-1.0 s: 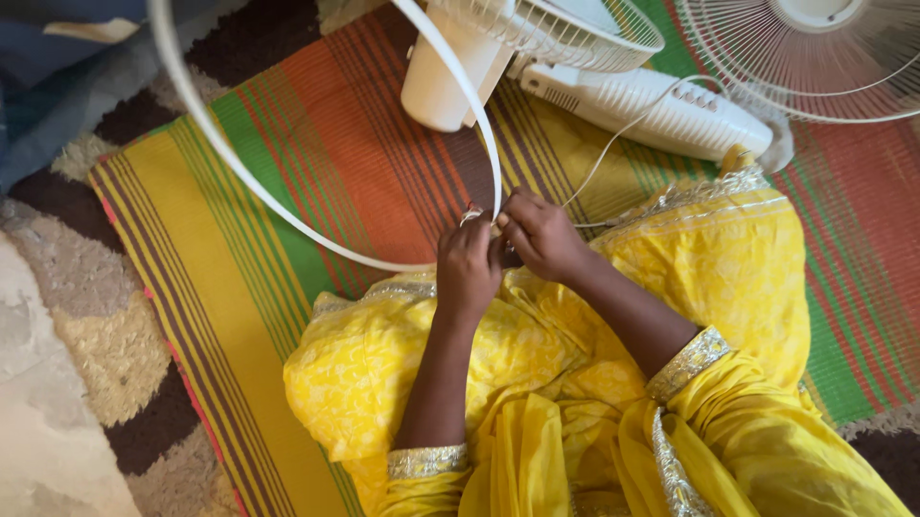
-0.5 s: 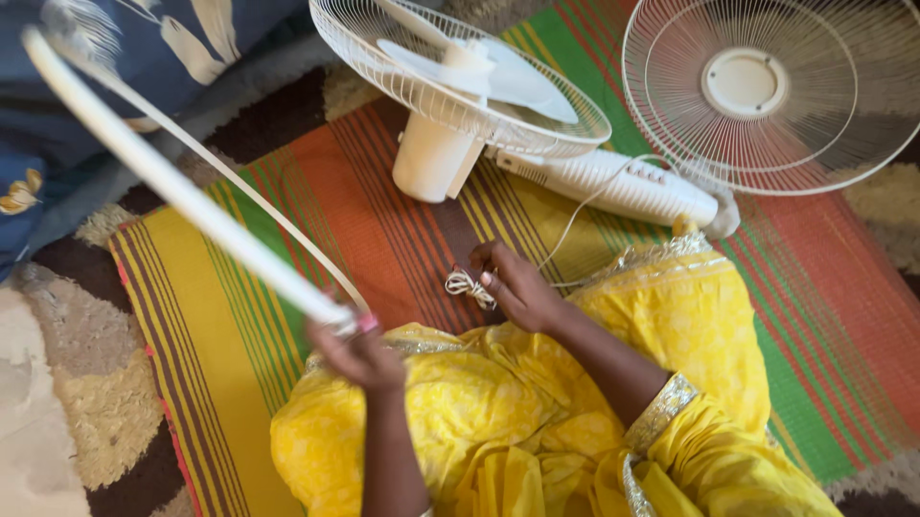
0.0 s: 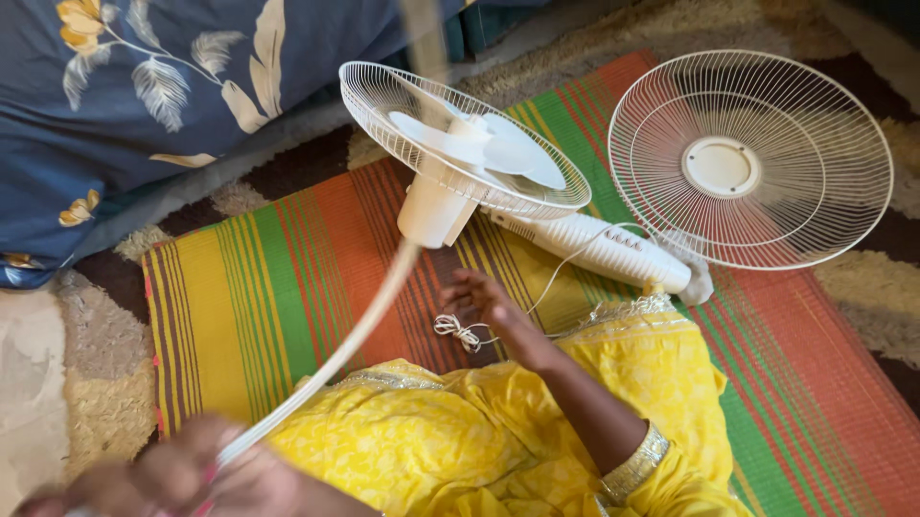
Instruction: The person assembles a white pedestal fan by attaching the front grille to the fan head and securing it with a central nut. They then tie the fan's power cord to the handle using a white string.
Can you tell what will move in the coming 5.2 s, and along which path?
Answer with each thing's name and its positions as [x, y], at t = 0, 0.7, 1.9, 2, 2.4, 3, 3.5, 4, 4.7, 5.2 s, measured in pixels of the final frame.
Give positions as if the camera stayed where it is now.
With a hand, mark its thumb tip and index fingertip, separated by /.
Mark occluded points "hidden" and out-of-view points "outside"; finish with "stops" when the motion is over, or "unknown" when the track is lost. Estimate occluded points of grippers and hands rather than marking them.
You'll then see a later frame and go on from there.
white plastic fan guard ring: [377, 273] [535, 146] [590, 151] [554, 152] [548, 154] [557, 155] [563, 157] [567, 159] stops
left hand: outside/[132, 459] [434, 218]/[443, 212] [528, 255]/[538, 250] [521, 241]/[531, 241] [518, 237]/[534, 230] [523, 247]/[504, 223] [532, 257]/[532, 248] [540, 261]/[536, 257] stops
right hand: [496, 304]/[456, 270] [692, 214]/[689, 220] [711, 202]/[729, 205] [663, 215]/[683, 193] [544, 273]/[569, 258] [539, 273]/[555, 249] [537, 271]/[551, 247] [544, 273]/[550, 248] [549, 275]/[553, 250] [554, 272]/[556, 248]

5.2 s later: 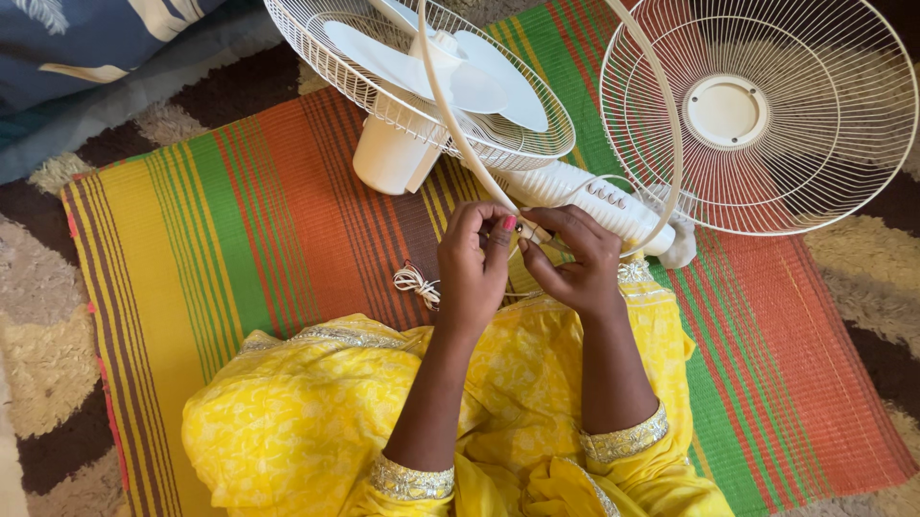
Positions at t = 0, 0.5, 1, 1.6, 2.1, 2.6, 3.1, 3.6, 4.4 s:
white plastic fan guard ring: [551, 108] [550, 110] [550, 109] [548, 112] [552, 114] [553, 115] [552, 116] [553, 119] [568, 129]
left hand: [513, 220]/[508, 213] [517, 226]/[515, 231] [507, 229]/[509, 229] [511, 224]/[509, 226] [512, 235]/[515, 226] [516, 235]/[519, 227] [514, 237]/[517, 226] [523, 244]/[517, 234] [524, 250]/[520, 244]
right hand: [528, 240]/[531, 212] [529, 246]/[529, 214] [528, 244]/[530, 214] [529, 247]/[532, 218] [537, 246]/[539, 221] [526, 248]/[538, 225] [536, 245]/[537, 228] [534, 256]/[530, 241] [530, 260]/[544, 250]

